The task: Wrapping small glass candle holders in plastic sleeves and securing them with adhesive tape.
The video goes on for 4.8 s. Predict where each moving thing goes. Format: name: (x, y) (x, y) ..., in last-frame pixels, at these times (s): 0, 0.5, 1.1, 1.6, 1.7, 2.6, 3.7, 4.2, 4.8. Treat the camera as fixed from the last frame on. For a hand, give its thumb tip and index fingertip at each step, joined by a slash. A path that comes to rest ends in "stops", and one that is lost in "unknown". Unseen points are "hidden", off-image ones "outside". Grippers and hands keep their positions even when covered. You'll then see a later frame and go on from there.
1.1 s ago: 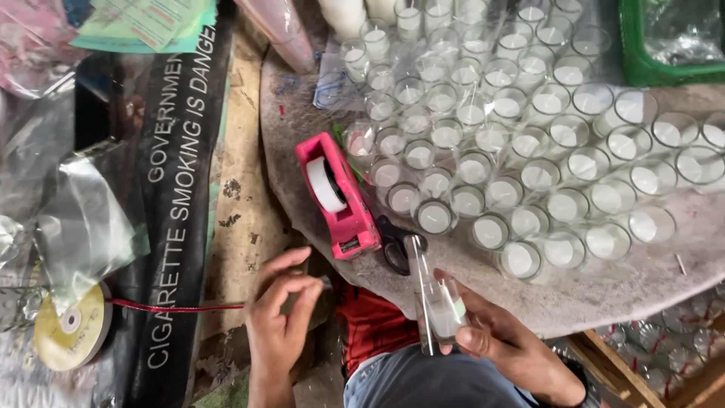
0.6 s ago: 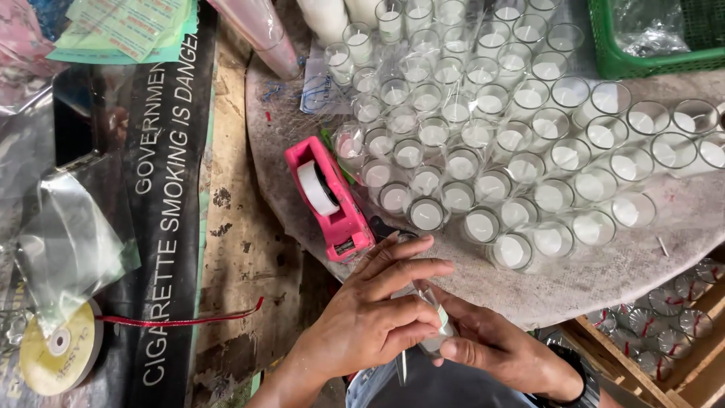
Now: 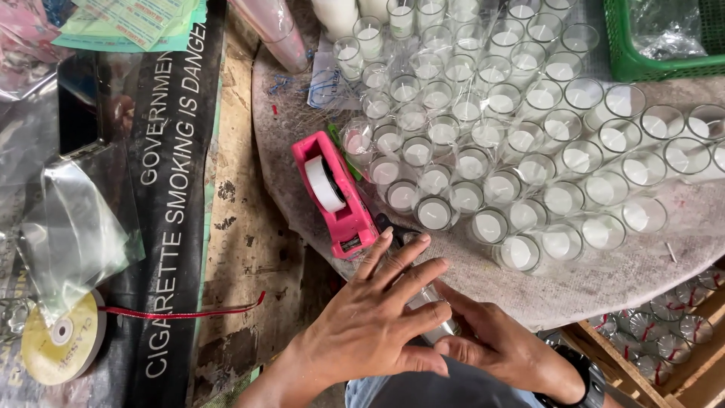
small glass candle in clear plastic sleeve: (434, 317) (436, 319) (461, 308) (469, 306) (465, 309) (469, 306) (472, 304) (463, 305) (457, 285)
left hand: (453, 373)/(445, 307) (448, 370)/(440, 271) (328, 257)/(328, 269) (371, 293)/(376, 294) (363, 279)/(367, 284) (407, 254)/(392, 232) (436, 306)/(430, 308) (437, 301)/(435, 298) (449, 299)/(438, 297)
right hand: (438, 344)/(421, 277) (446, 350)/(435, 272) (479, 329)/(447, 280) (484, 330)/(449, 278) (496, 321)/(447, 282) (495, 304)/(445, 279) (472, 305)/(453, 281) (483, 320)/(458, 281) (457, 305)/(449, 258)

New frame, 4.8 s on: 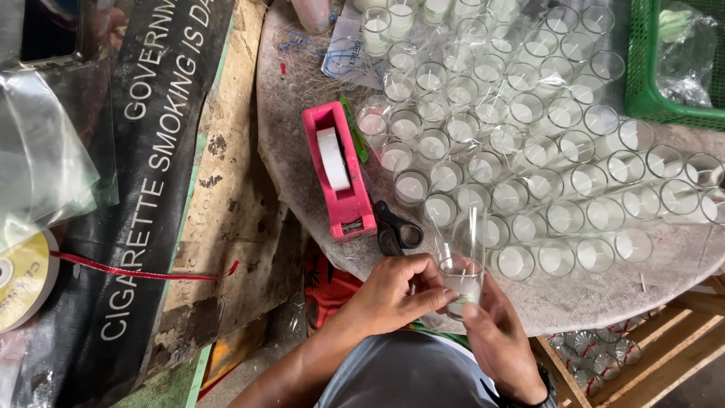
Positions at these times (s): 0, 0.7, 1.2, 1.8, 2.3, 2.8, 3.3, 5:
left hand: (454, 299)/(441, 295) (374, 243)/(356, 253) (341, 230)/(335, 238) (324, 254)/(322, 260) (459, 304)/(427, 295) (450, 297)/(424, 294) (450, 305)/(423, 301) (453, 24)/outside
right hand: (463, 306)/(454, 257) (471, 306)/(457, 262) (476, 302)/(460, 258) (474, 295)/(445, 265) (457, 297)/(445, 260) (472, 297)/(435, 281) (473, 297)/(437, 274) unknown

